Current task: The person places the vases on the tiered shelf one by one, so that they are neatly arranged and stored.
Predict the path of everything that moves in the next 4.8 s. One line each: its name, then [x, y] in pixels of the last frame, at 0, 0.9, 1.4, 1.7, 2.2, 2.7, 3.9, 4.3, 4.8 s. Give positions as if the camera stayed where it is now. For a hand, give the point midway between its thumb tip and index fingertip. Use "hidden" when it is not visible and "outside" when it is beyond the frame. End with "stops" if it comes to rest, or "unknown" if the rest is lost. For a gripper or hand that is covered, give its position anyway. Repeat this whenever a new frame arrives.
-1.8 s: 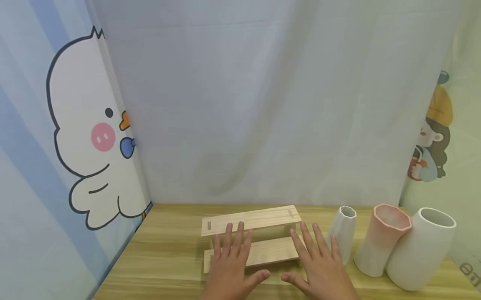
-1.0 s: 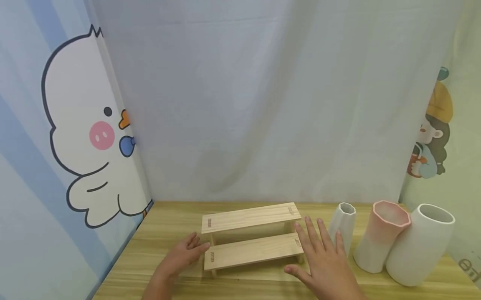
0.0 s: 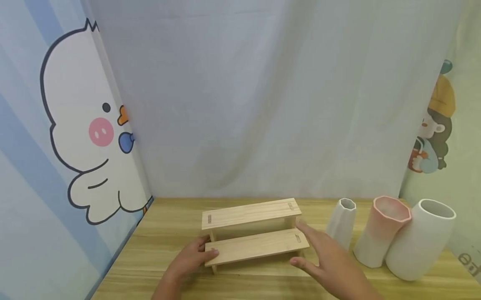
right hand: [287, 235] [345, 215] [390, 201] [423, 194] [441, 196] [423, 200] [413, 203] stops

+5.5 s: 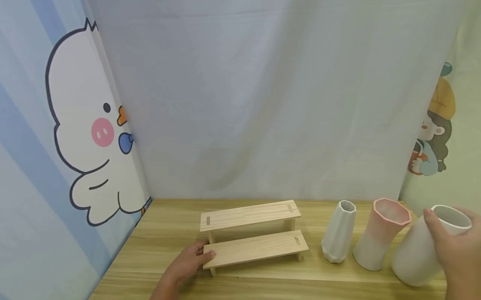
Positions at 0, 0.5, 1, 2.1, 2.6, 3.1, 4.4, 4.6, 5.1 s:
large smooth white vase: [430, 246] [437, 248] [443, 250] [443, 254] [429, 256] [410, 257] [366, 257] [360, 258] [348, 259]
right hand: [424, 207] [430, 207] [437, 207] [429, 211] [417, 212] [396, 213] [351, 217] [345, 217] [333, 221]

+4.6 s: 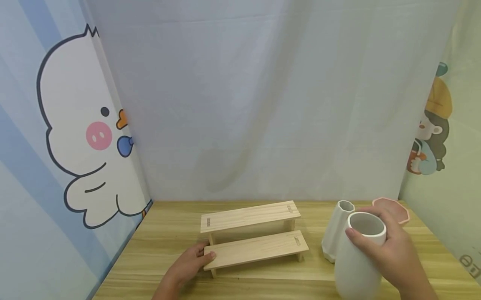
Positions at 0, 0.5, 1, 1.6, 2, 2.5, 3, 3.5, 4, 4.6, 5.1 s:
large smooth white vase: [360, 257] [348, 258] [335, 262] [321, 264] [315, 266] [308, 267] [301, 266] [295, 262] [290, 259] [284, 252] [281, 249]
right hand: [344, 216] [332, 220] [318, 225] [306, 230] [301, 232] [296, 235] [290, 233] [284, 228] [280, 223] [274, 216] [270, 213]

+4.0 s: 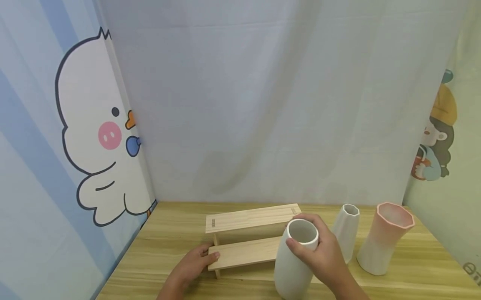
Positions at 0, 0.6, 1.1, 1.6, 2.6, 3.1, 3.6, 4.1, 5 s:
large smooth white vase: [295, 260] [290, 253] [286, 250] [284, 246] [278, 238] [274, 233] [271, 231] [268, 229] [261, 228]
right hand: [285, 225] [279, 218] [276, 215] [274, 211] [267, 202] [264, 198] [261, 195] [258, 193] [251, 191]

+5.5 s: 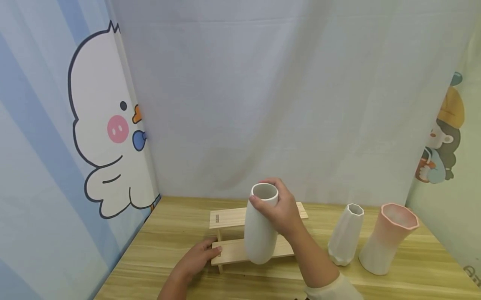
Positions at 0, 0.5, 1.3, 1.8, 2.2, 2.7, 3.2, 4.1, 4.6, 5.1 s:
large smooth white vase: [262, 224] [256, 223] [249, 221] [243, 220] [241, 220] [238, 220] stops
right hand: [252, 188] [247, 188] [238, 187] [232, 187] [229, 186] [226, 186] stops

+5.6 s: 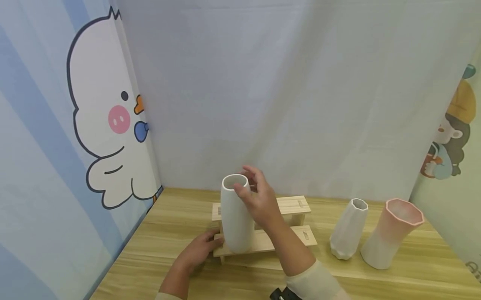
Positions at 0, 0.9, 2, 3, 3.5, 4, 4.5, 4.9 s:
right hand: [236, 173] [266, 176] [298, 194] [331, 197] [354, 196] [375, 197] [399, 199] [421, 198]

